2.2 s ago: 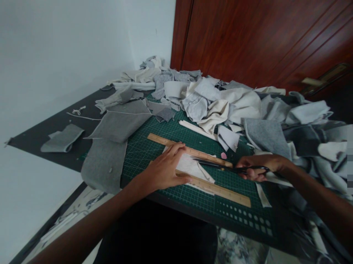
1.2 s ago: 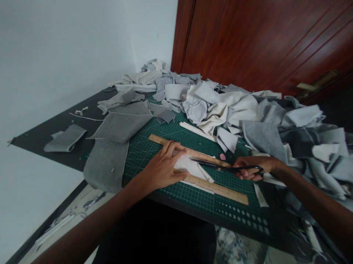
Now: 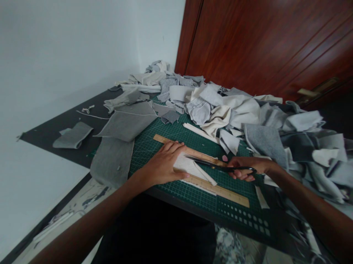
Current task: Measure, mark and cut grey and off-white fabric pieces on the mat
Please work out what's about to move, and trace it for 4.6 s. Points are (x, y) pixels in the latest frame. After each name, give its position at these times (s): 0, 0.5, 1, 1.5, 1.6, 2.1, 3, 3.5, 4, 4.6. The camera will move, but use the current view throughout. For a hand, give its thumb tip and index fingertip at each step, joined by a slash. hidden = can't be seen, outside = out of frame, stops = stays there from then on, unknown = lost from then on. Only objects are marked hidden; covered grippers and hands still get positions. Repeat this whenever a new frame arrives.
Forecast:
black scissors: (222, 167) (220, 167) (215, 165) (215, 164) (215, 164) (208, 162) (205, 161) (205, 163) (234, 166) (263, 168)
left hand: (190, 177)/(188, 147) (186, 171)/(189, 148) (186, 172)/(185, 140) (184, 170)/(183, 143) (184, 171)/(183, 144) (181, 176)/(180, 136) (180, 175)/(177, 133) (182, 175)/(178, 134) (180, 173)/(182, 140) (179, 170)/(185, 149)
right hand: (234, 180)/(236, 177) (233, 178)/(234, 177) (223, 175)/(228, 175) (224, 174)/(226, 176) (225, 174)/(226, 176) (215, 171)/(219, 174) (211, 171)/(217, 170) (214, 175)/(222, 174) unknown

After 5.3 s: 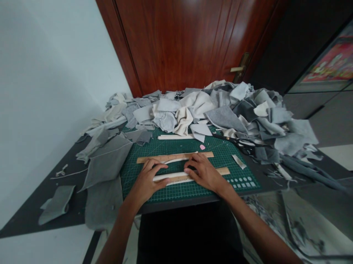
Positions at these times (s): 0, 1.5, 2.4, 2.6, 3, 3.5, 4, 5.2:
wooden ruler: (175, 157) (176, 156) (221, 106) (223, 107) (203, 130) (199, 176) (187, 173) (183, 172)
narrow off-white fabric strip: (175, 160) (177, 159) (294, 59) outside hidden hidden hidden hidden
left hand: (169, 178)/(168, 169) (167, 177)/(166, 167) (167, 177)/(164, 166) (167, 177)/(164, 166) (166, 175)/(164, 166) (160, 176)/(166, 166) (155, 179)/(163, 161) (177, 195)/(179, 178)
right hand: (184, 172)/(184, 169) (200, 157)/(194, 153) (247, 119)/(246, 115) (248, 120)/(243, 118) (230, 150)/(221, 146) (238, 179)/(227, 172) (222, 172)/(213, 165) (206, 172)/(200, 169)

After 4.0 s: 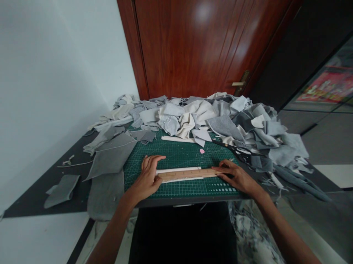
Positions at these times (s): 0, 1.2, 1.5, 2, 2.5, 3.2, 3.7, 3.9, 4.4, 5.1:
wooden ruler: (186, 175) (182, 173) (181, 174) (178, 166) (179, 163) (180, 163) (180, 164) (179, 164) (183, 153) (197, 175)
left hand: (156, 176)/(165, 159) (175, 193)/(178, 176) (175, 193)/(179, 177) (176, 193)/(180, 178) (176, 190)/(180, 178) (169, 167)/(175, 164) (169, 168)/(173, 163) (169, 168)/(173, 163) (169, 169)/(170, 158) (167, 167)/(169, 169)
right hand: (219, 175)/(211, 168) (205, 174)/(199, 170) (198, 175)/(194, 174) (190, 167)/(189, 169) (191, 164)/(189, 165) (193, 163)/(188, 164) (193, 166)/(189, 164) (194, 166)/(189, 165) (203, 160)/(199, 157) (227, 179)/(222, 177)

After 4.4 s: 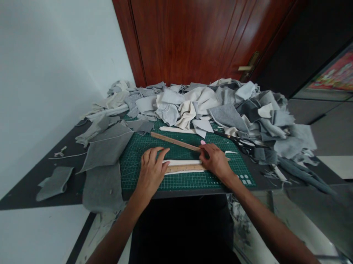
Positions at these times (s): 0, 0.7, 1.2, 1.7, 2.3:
wooden ruler: (183, 144) (197, 167) (184, 169) stops
left hand: (167, 161)/(168, 150) (165, 159)/(167, 161) (164, 159)/(168, 162) (171, 174)/(181, 170) (176, 174)/(182, 167)
right hand: (204, 152)/(199, 149) (228, 172)/(222, 170) (208, 170)/(202, 166) (203, 170)/(196, 166) (191, 170)/(185, 164)

